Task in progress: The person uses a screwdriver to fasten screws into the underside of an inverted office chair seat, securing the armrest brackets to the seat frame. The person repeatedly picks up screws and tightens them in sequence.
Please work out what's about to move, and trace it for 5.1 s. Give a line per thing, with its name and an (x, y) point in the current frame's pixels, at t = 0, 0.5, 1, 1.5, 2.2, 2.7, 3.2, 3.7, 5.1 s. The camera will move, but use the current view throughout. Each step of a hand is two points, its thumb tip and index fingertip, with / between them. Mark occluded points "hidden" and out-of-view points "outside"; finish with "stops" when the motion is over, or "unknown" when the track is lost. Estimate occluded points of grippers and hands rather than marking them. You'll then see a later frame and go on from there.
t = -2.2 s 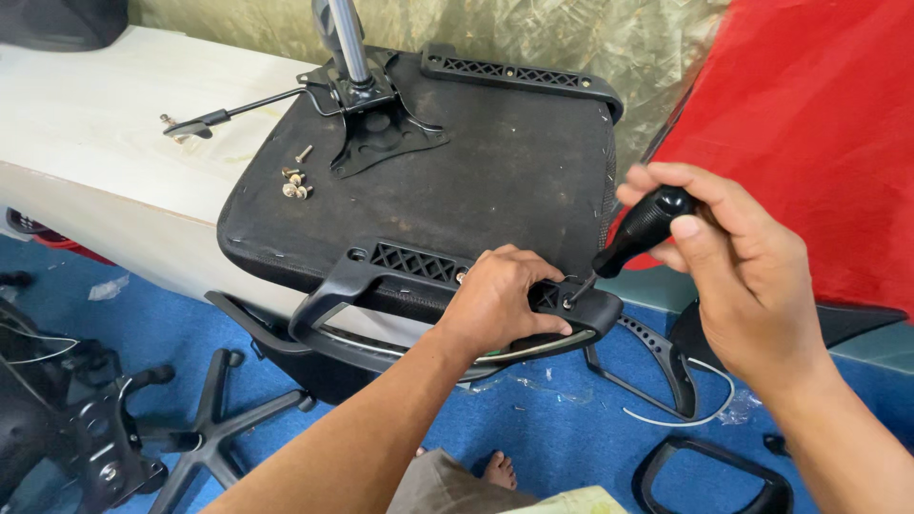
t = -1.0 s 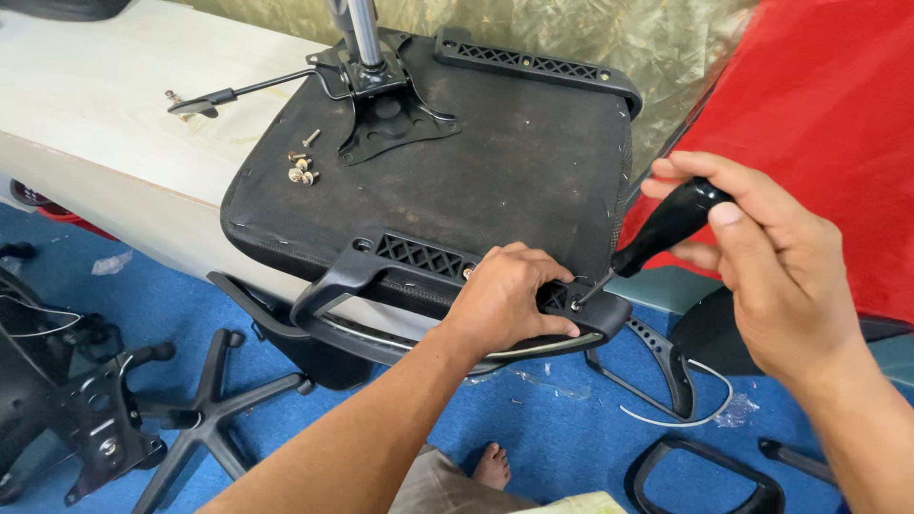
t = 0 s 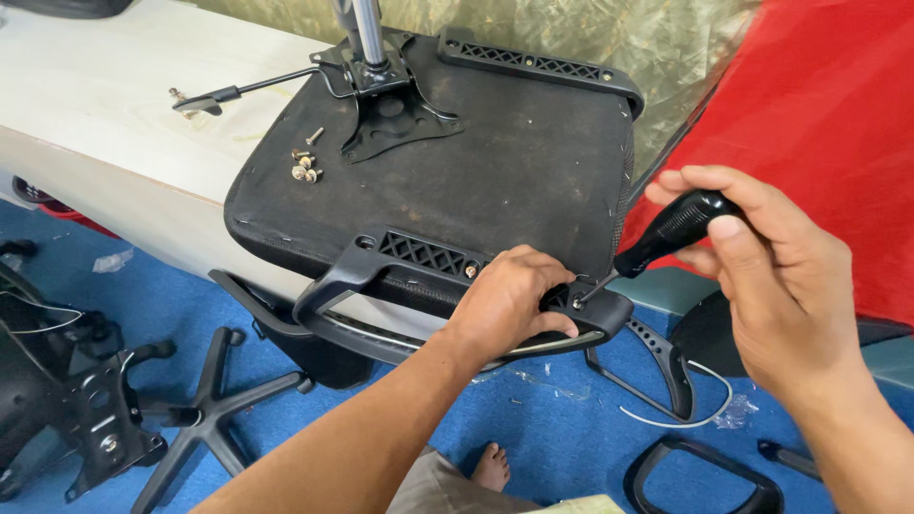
black-handled screwdriver: (651, 247) (652, 248) (648, 247) (652, 243) (648, 247) (651, 244) (647, 248) (647, 240) (628, 222)
left hand: (573, 338)/(571, 278) (571, 338)/(568, 280) (571, 338)/(569, 281) (573, 337)/(569, 280) (571, 338)/(567, 283) (572, 338)/(569, 279) (569, 341)/(568, 283) (571, 338)/(570, 281) (523, 267)/(521, 240)
right hand: (724, 225)/(693, 187) (705, 213)/(684, 174) (686, 213)/(679, 176) (722, 211)/(685, 169) (707, 210)/(679, 178) (733, 210)/(688, 171) (697, 214)/(680, 180) (714, 217)/(685, 165) (708, 186)/(707, 178)

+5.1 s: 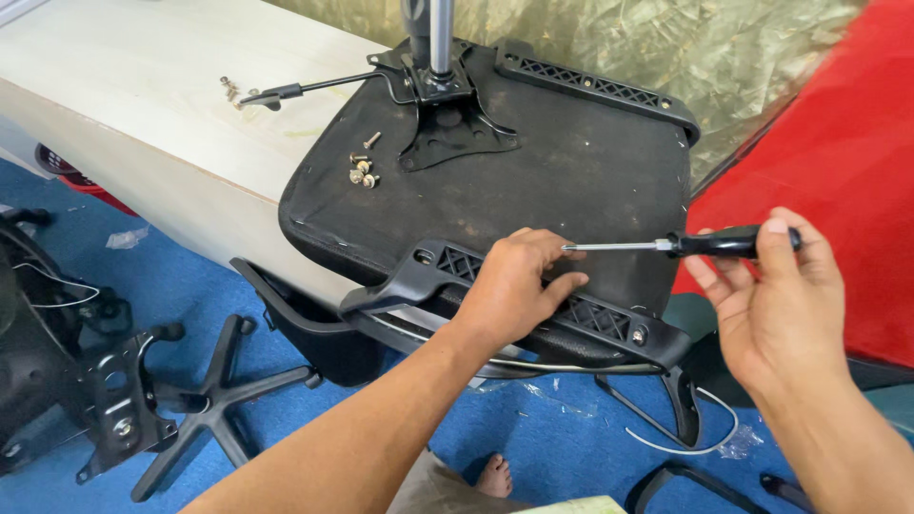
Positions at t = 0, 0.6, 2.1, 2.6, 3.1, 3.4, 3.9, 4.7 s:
black-handled screwdriver: (685, 246) (581, 236) (561, 236) (558, 249) stops
silver screw: (371, 140) (371, 140) hidden (430, 239) (424, 253) (428, 255) (433, 257) (429, 250)
left hand: (580, 282)/(579, 255) (432, 187)/(428, 174) (441, 198)/(436, 195) (429, 227)/(432, 220) (428, 243)/(430, 233) (426, 251)/(433, 242) (438, 267)/(439, 248) (429, 257)/(436, 240)
right hand: (776, 219)/(772, 210) (640, 215)/(646, 205) (616, 213)/(633, 201) (614, 227)/(629, 212) stops

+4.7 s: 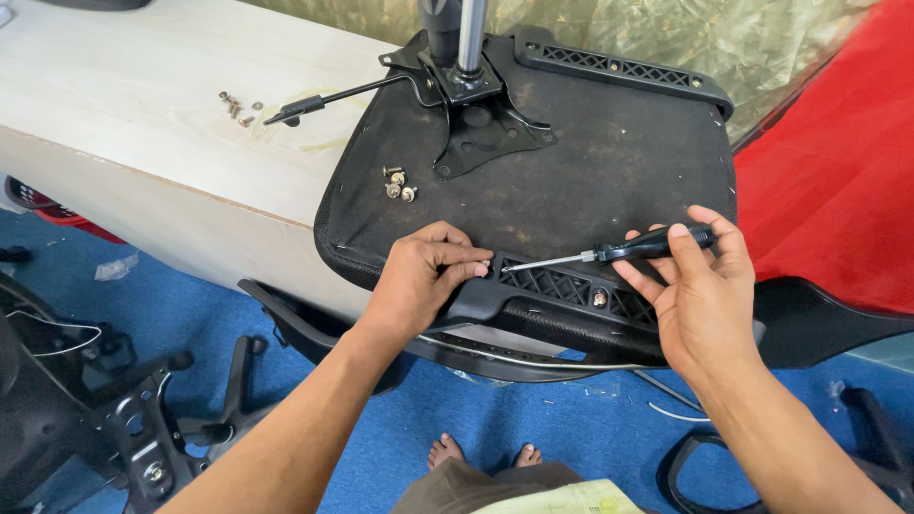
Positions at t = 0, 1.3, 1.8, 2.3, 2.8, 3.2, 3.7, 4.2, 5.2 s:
black-handled screwdriver: (617, 251) (616, 249) (605, 225) (594, 211) (569, 207) (557, 208) (538, 212) stops
silver screw: (486, 264) (484, 272) (476, 269) (486, 273) (482, 276) stops
left hand: (485, 271)/(489, 252) (483, 283)/(488, 261) (479, 283)/(478, 257) (488, 284)/(489, 263) (493, 316)/(494, 252) (485, 343)/(491, 250) (486, 339)/(493, 249) (485, 342)/(493, 251) (481, 314)/(482, 258)
right hand: (678, 228)/(690, 210) (679, 222)/(692, 203) (670, 194)/(690, 160) (634, 184)/(659, 131) (595, 184)/(603, 118) (579, 186)/(585, 114) (550, 199)/(555, 97) (560, 192)/(539, 112) (552, 191)/(542, 114)

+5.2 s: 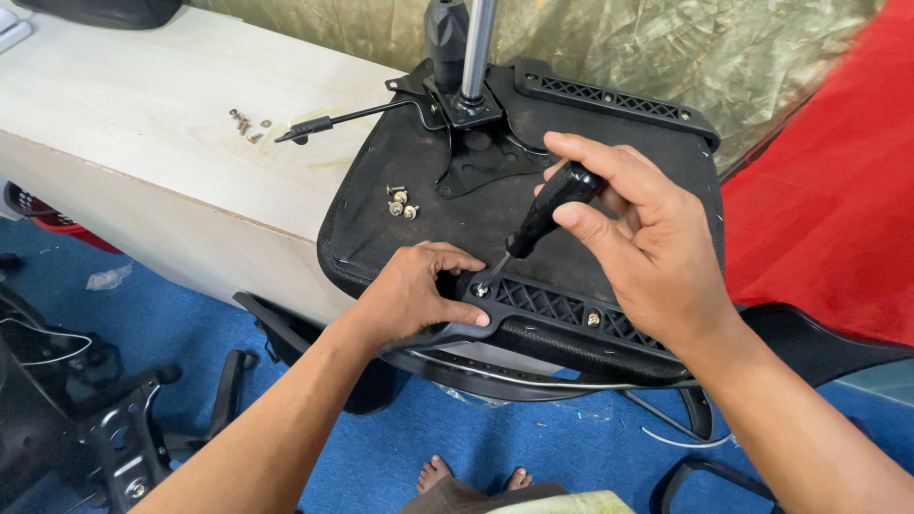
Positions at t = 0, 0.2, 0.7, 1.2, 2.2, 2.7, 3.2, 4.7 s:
black-handled screwdriver: (537, 226) (530, 223) (534, 225) (518, 230) (523, 225) (509, 227) (516, 228) (516, 231)
right hand: (555, 207)/(547, 136) (572, 206)/(551, 142) (589, 199)/(550, 152) (541, 205)/(520, 150) (565, 197)/(525, 163) (523, 202)/(497, 148) (557, 196)/(517, 166) (531, 206)/(507, 156)

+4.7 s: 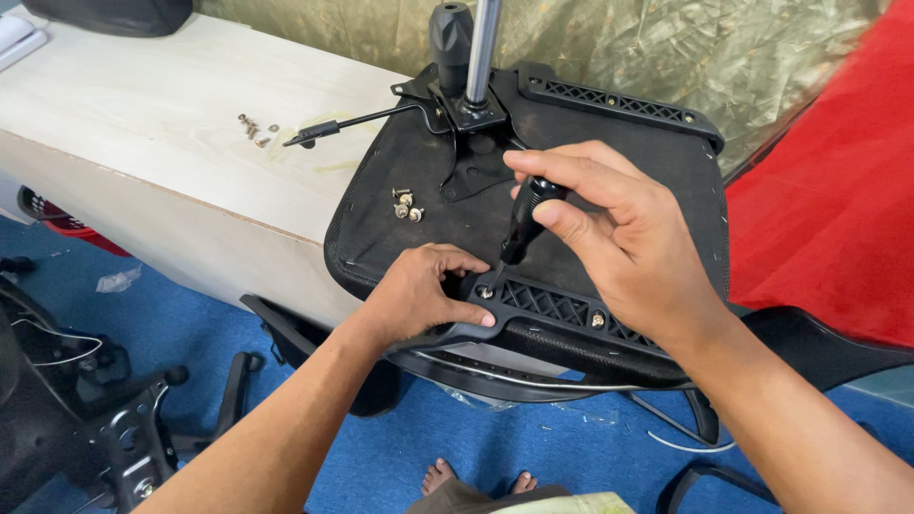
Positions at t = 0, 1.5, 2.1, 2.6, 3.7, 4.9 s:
right hand: (536, 208)/(512, 159) (539, 218)/(517, 160) (558, 195)/(527, 144) (542, 215)/(524, 156) (573, 196)/(534, 159) (562, 201)/(525, 168)

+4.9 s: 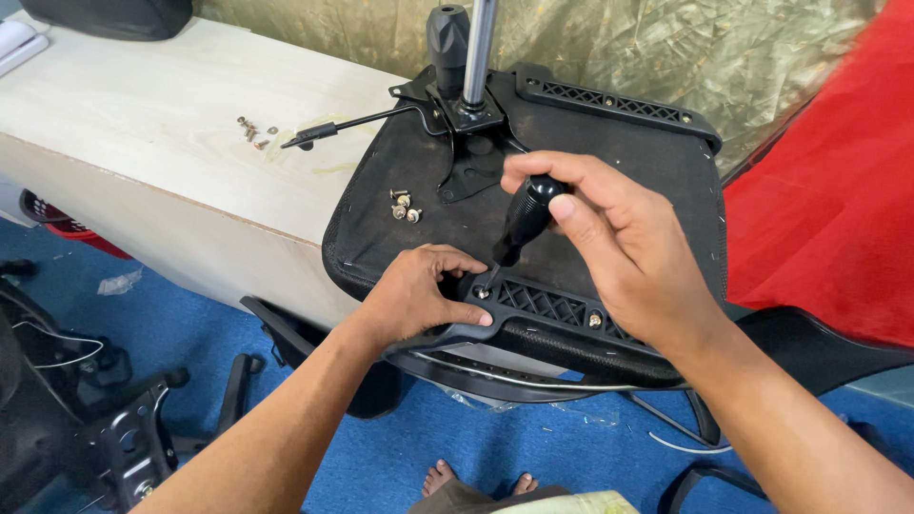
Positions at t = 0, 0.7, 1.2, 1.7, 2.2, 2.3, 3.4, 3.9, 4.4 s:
right hand: (556, 201)/(519, 168) (535, 226)/(510, 176) (530, 217)/(505, 183) (546, 208)/(518, 177) (542, 220)/(517, 170) (532, 220)/(509, 176) (554, 212)/(517, 161) (548, 208)/(516, 158) (529, 222)/(511, 174)

